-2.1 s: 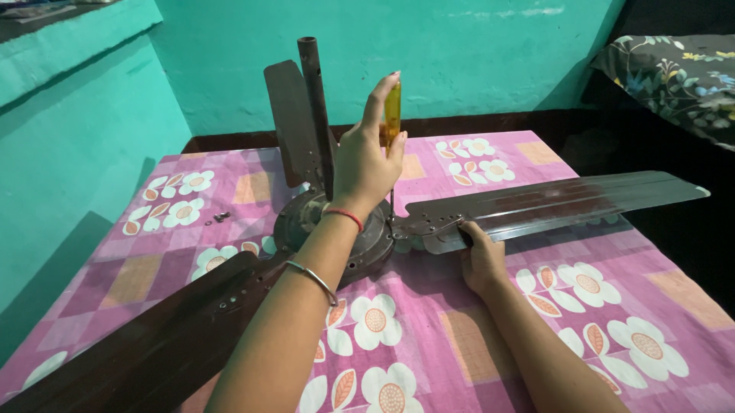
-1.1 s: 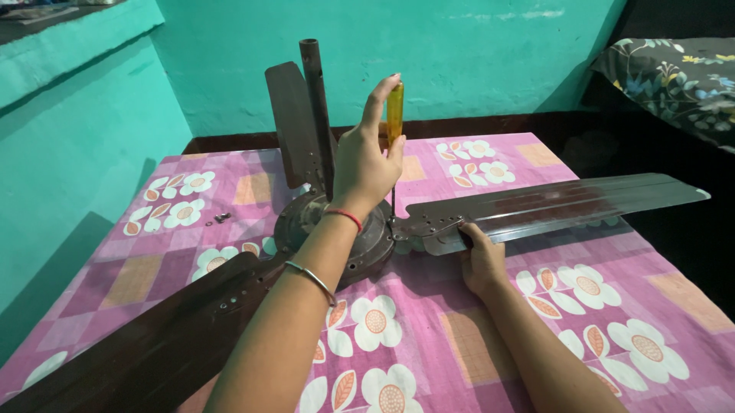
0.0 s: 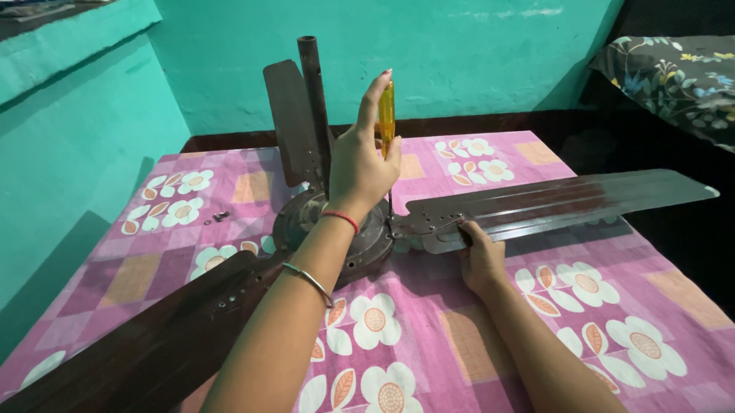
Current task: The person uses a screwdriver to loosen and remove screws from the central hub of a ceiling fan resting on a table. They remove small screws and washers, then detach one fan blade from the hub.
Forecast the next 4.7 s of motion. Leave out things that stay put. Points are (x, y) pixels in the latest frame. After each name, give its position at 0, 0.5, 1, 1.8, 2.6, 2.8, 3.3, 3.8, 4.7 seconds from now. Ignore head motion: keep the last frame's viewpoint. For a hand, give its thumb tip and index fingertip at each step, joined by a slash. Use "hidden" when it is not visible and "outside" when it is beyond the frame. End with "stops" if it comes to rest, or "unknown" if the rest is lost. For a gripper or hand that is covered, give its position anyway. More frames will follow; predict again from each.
yellow-handled screwdriver: (387, 138) (393, 139) (393, 139) (393, 139) (395, 139) (395, 139) (396, 141) (389, 161) (377, 199)
dark brown fan blade: (554, 205) (553, 208) (553, 208) (554, 206) (554, 206) (552, 205) (548, 205) (532, 213) (530, 211)
left hand: (400, 138)/(383, 73) (407, 141)/(390, 74) (408, 140)/(393, 74) (402, 138)/(394, 73) (404, 139)/(398, 76) (402, 138)/(398, 77) (401, 137)/(404, 78) (391, 166)/(389, 135) (388, 194)/(381, 172)
right hand: (464, 223)/(469, 217) (464, 223)/(472, 217) (464, 222)/(470, 216) (463, 221)/(466, 217) (462, 221)/(467, 217) (462, 221)/(467, 217) (461, 222)/(466, 216) (461, 223)/(459, 221) (422, 225)/(416, 211)

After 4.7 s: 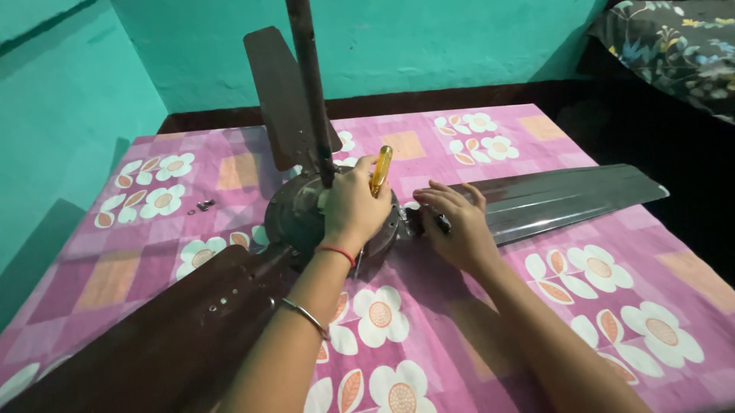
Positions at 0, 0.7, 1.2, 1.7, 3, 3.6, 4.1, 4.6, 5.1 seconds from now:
yellow-handled screwdriver: (376, 189) (375, 195) (386, 204) (398, 262) (360, 299) stops
dark brown fan blade: (544, 203) (429, 215) (429, 215) (429, 215) (429, 215) (429, 215) (429, 215) (429, 215) (539, 209)
left hand: (387, 183)/(379, 159) (384, 184)/(376, 164) (397, 199)/(390, 172) (401, 269)/(410, 244) (200, 271)/(159, 221) (203, 274)/(166, 239) (193, 273)/(174, 232) (228, 223)/(214, 203) (284, 160)/(283, 158)
right hand: (424, 216)/(417, 200) (404, 228)/(411, 230) (403, 219)/(399, 211) (421, 195)/(418, 185) (219, 201)/(201, 194) (226, 203)/(225, 203) (216, 203)/(219, 202) (283, 276)/(262, 261) (465, 208)/(481, 189)

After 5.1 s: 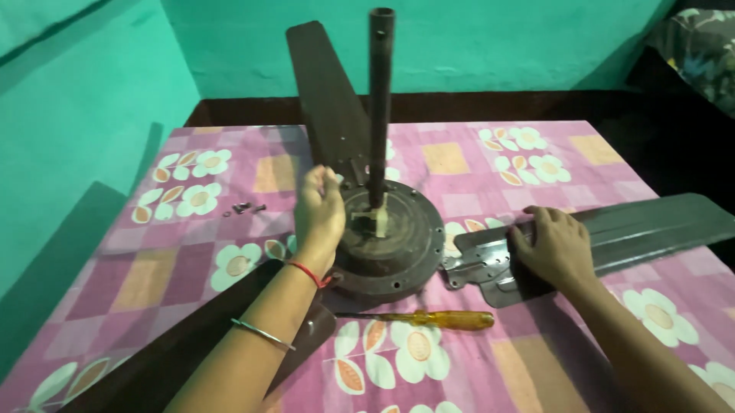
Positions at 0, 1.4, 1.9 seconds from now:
dark brown fan blade: (603, 242) (574, 225) (568, 225)
left hand: (333, 171)/(328, 167) (518, 239)/(474, 222) (530, 244)/(465, 223)
right hand: (512, 229)/(529, 211) (579, 214)/(602, 198) (567, 217)/(586, 201)

